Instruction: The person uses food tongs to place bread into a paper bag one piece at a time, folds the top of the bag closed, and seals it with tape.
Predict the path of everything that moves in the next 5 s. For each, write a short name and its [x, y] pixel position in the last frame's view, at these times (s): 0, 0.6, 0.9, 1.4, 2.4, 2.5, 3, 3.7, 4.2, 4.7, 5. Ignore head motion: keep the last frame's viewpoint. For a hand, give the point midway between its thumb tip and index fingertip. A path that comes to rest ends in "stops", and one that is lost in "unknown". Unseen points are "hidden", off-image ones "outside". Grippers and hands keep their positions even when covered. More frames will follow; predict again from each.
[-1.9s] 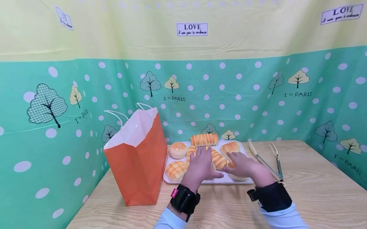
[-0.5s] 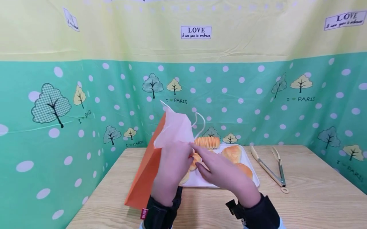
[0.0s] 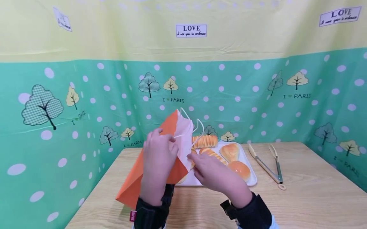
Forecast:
food tongs: [270, 165] [270, 165] [270, 165] [269, 165] [265, 150] [265, 148] [255, 167] [253, 171] [253, 170] [241, 132] [209, 128]
smooth round bun: [239, 170] [239, 170] [239, 170] [239, 170] [239, 170] [239, 170] [239, 170] [231, 167] [228, 166] [209, 115] [181, 108]
left hand: [174, 144] [162, 145] [157, 140] [153, 137] [156, 137] [155, 137] [154, 137] [155, 137] [152, 135] stops
right hand: [189, 166] [207, 166] [257, 157] [273, 175] unknown

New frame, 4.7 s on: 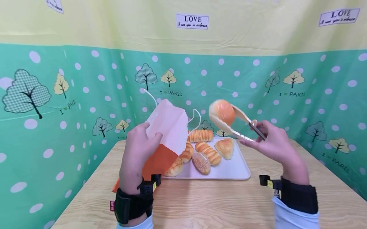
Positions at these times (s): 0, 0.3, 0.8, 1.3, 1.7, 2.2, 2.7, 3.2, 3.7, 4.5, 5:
food tongs: [244, 129] [214, 125] [194, 143] [207, 129] [234, 124] [216, 158] [216, 162] [226, 133] [219, 116] [187, 139] [187, 141]
smooth round bun: [222, 113] [192, 105] [172, 136] hidden hidden hidden hidden hidden hidden hidden hidden
oval sesame bread: [201, 163] [201, 163] [201, 163] [201, 163] [201, 163] [201, 163] [204, 162] [210, 121] [201, 89] [164, 125] [163, 127]
right hand: [247, 136] [217, 132] [195, 149] [209, 134] [233, 132] [220, 166] [218, 166] [228, 143] [220, 125] [189, 149] [190, 147]

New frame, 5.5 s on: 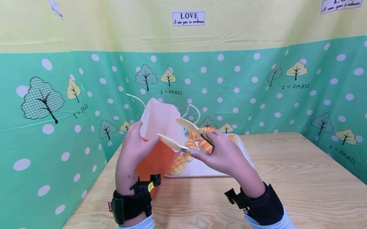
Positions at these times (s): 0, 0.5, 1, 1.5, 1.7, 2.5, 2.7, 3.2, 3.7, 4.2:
food tongs: [192, 141] [213, 124] [231, 133] [230, 154] [232, 157] [225, 158] [225, 156] [225, 130] [227, 119] [203, 121]
long striped bread roll: [206, 146] [206, 146] [206, 146] [206, 146] [211, 153] [210, 153] [208, 152] [207, 118] [207, 101] [178, 98]
left hand: [147, 128] [146, 128] [147, 127] [149, 128] [149, 127] [153, 129] stops
right hand: [195, 143] [218, 128] [233, 140] [232, 159] [234, 161] [228, 161] [228, 160] [228, 136] [231, 122] [207, 127]

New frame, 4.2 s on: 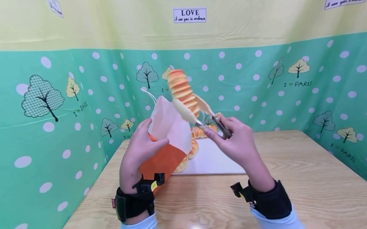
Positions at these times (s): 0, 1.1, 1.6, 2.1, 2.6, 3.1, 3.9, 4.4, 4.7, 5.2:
food tongs: [205, 119] [192, 141] [196, 133] [241, 117] [241, 147] [244, 152] [238, 152] [235, 135] [236, 123] [217, 114]
long striped bread roll: [183, 95] [172, 126] hidden hidden hidden hidden hidden hidden hidden hidden
triangular bread: [229, 142] [229, 142] [229, 142] [229, 142] [229, 142] [223, 145] [224, 148] [218, 126] [216, 109] [191, 89]
right hand: [209, 125] [195, 145] [200, 139] [242, 127] [243, 153] [249, 157] [241, 157] [241, 142] [238, 128] [221, 119]

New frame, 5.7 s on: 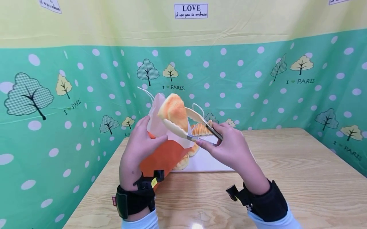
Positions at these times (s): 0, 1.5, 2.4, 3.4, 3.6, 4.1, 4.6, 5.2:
food tongs: [198, 130] [197, 135] [231, 111] [193, 162] [192, 161] [192, 161] [206, 146] [235, 126]
crosshatched round bun: [182, 163] [182, 163] [182, 163] [182, 163] [182, 161] [182, 160] [198, 142] [217, 114]
left hand: [156, 125] [153, 126] [140, 123] [141, 124] stops
right hand: [202, 133] [200, 143] [232, 119] [195, 168] [194, 169] [195, 169] [210, 155] [240, 127]

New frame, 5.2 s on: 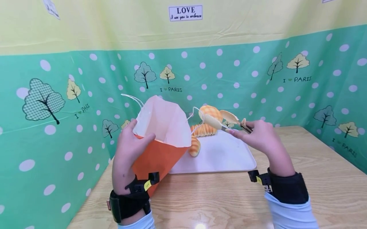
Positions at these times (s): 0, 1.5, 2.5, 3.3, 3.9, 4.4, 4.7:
food tongs: [231, 126] [207, 119] [197, 124] [192, 133] [192, 134] [194, 129] [197, 126]
crosshatched round bun: [210, 116] [179, 99] [168, 102] [166, 119] [165, 120] [161, 130] [158, 135]
left hand: [140, 127] [146, 127] [148, 129] [147, 128] [147, 128] [146, 128] [143, 128]
right hand: [236, 127] [211, 122] [201, 127] [195, 136] [195, 136] [198, 132] [200, 129]

